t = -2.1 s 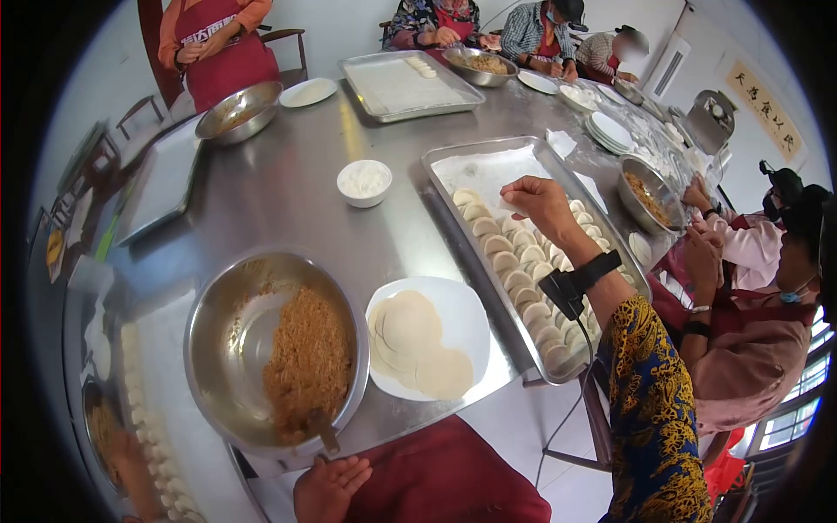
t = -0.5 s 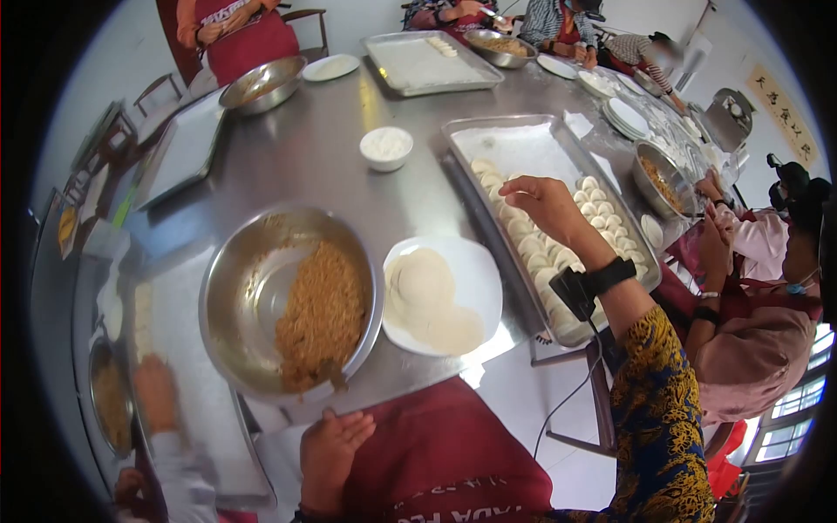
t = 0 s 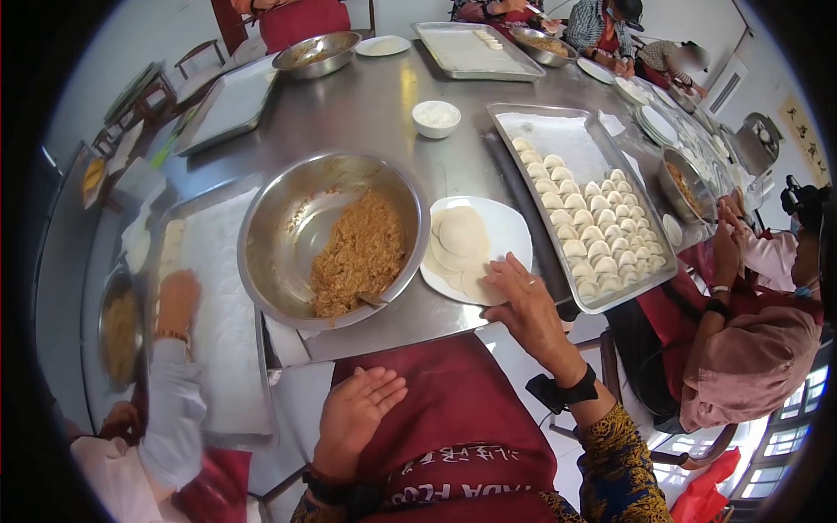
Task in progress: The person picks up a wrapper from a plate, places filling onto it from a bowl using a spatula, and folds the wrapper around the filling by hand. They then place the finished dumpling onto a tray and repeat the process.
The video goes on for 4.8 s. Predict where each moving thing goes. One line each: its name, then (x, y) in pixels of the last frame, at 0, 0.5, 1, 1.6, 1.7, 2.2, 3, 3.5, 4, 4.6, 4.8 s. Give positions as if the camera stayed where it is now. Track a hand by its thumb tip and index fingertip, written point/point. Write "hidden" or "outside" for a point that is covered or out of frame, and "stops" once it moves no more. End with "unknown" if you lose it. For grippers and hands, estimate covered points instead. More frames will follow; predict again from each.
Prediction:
round white dumpling wrapper: (485, 284) (500, 262) (408, 354) (356, 380) (355, 382) (353, 381) (350, 368) (339, 358) (337, 353) (325, 357) (324, 359)
flat metal spatula: (371, 301) (371, 301) (371, 301) (371, 301) (370, 302) (380, 251) (376, 269) (370, 285) (364, 294) (348, 349) (343, 367)
left hand: (356, 368)/(380, 372) (367, 371)/(392, 375) (376, 372)/(411, 348) (333, 378)/(349, 358) (327, 378)/(344, 359) (326, 374)/(345, 359) (316, 358)/(340, 342) (297, 349)/(325, 330) (289, 343)/(320, 322) (272, 349)/(309, 329) (272, 352)/(310, 334)
right hand: (490, 316)/(489, 283) (517, 261)/(510, 259) (436, 332)/(421, 336) (394, 312)/(403, 280) (376, 316)/(378, 286) (405, 241)/(402, 237) (398, 261)/(392, 258) (398, 262)/(387, 266) (394, 267)/(386, 273) (381, 372)/(378, 352) (384, 418)/(369, 400)

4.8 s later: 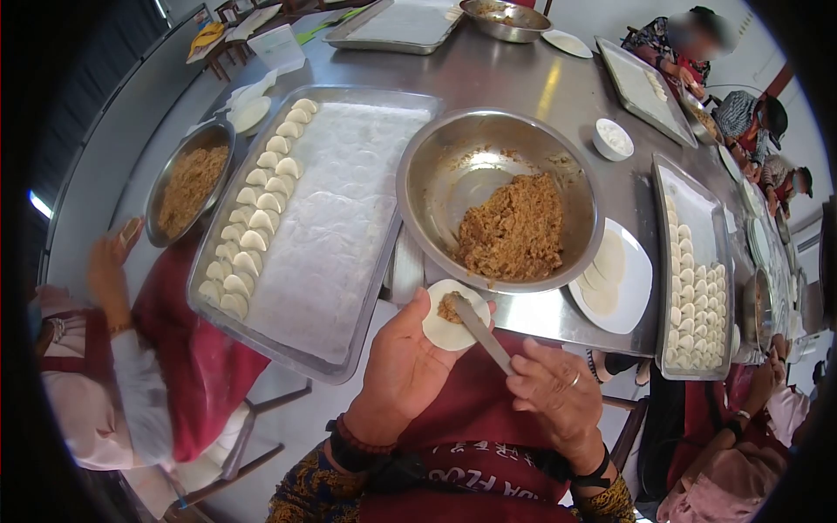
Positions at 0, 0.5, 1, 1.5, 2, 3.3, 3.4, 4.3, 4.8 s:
round white dumpling wrapper: (454, 315) (449, 319) (456, 318) (461, 306) (457, 305) (474, 321) (478, 320) (469, 336) (479, 347)
flat metal spatula: (483, 333) (493, 349) (542, 304) (522, 276) (523, 290) (536, 308) (534, 310) (552, 278) (543, 274)
left hand: (416, 288)/(463, 285) (410, 292)/(455, 290) (417, 288)/(461, 288) (422, 275)/(465, 271) (415, 274)/(460, 269) (433, 289)/(481, 288) (438, 285)/(485, 283) (429, 304)/(477, 306) (441, 314)/(492, 319)
right hand: (511, 401)/(514, 379) (528, 415)/(534, 398) (596, 335)/(587, 319) (573, 290)/(567, 277) (594, 294)/(573, 288) (585, 349)/(577, 335) (585, 349)/(578, 334) (582, 297)/(590, 290) (566, 326)/(596, 292)

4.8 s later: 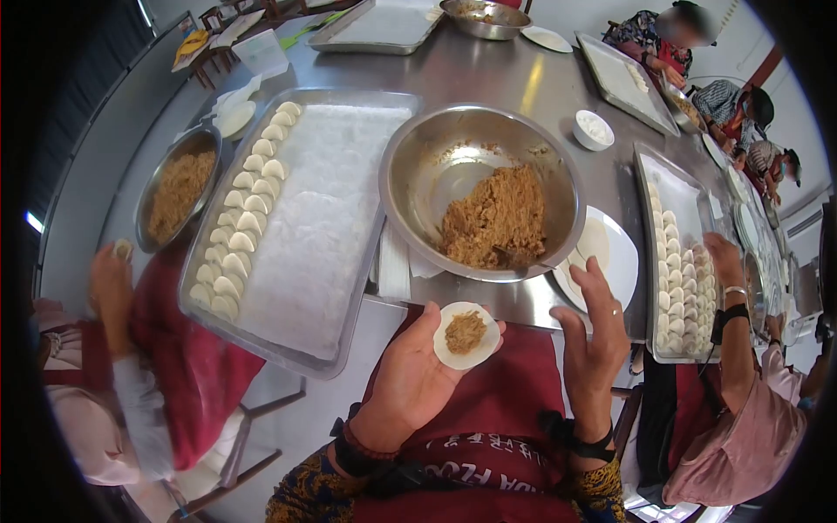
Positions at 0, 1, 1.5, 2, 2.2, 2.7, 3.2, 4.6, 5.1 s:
round white dumpling wrapper: (466, 335) (492, 361) (490, 352) (491, 353) (489, 357) (487, 359) (489, 360) (490, 364) (488, 371)
left hand: (426, 303)/(477, 306) (505, 374)/(510, 341) (491, 360)/(498, 330) (489, 365)/(499, 330) (498, 369)/(504, 332) (497, 366)/(503, 331) (498, 367)/(500, 327) (471, 341)/(501, 342) (472, 334)/(504, 347)
right hand: (552, 310)/(579, 274) (509, 362)/(510, 350) (510, 353)/(515, 328) (522, 346)/(503, 331) (527, 346)/(514, 341) (517, 352)/(512, 339) (514, 354)/(508, 339) (503, 369)/(505, 356) (498, 370)/(499, 358)

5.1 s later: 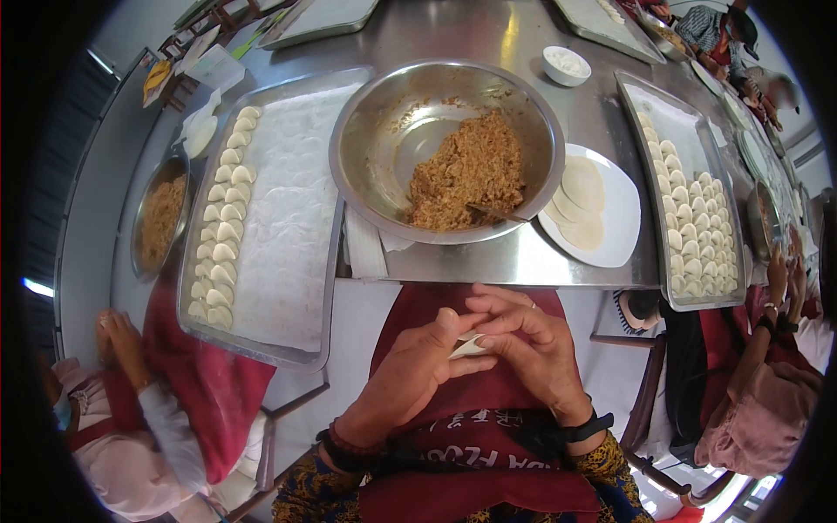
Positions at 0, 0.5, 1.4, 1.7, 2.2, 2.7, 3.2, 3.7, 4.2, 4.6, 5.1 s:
round white dumpling wrapper: (468, 345) (465, 326) (473, 336) (465, 334) (467, 331) (479, 335) (476, 327) (488, 333) (485, 332) hidden hidden
left hand: (438, 307)/(488, 315) (428, 296)/(486, 304) (460, 318)/(490, 309) (429, 296)/(491, 305) (438, 302)/(486, 302) (454, 309)/(491, 308) (445, 308)/(496, 309) (468, 322)/(496, 317) (432, 301)/(494, 311) stops

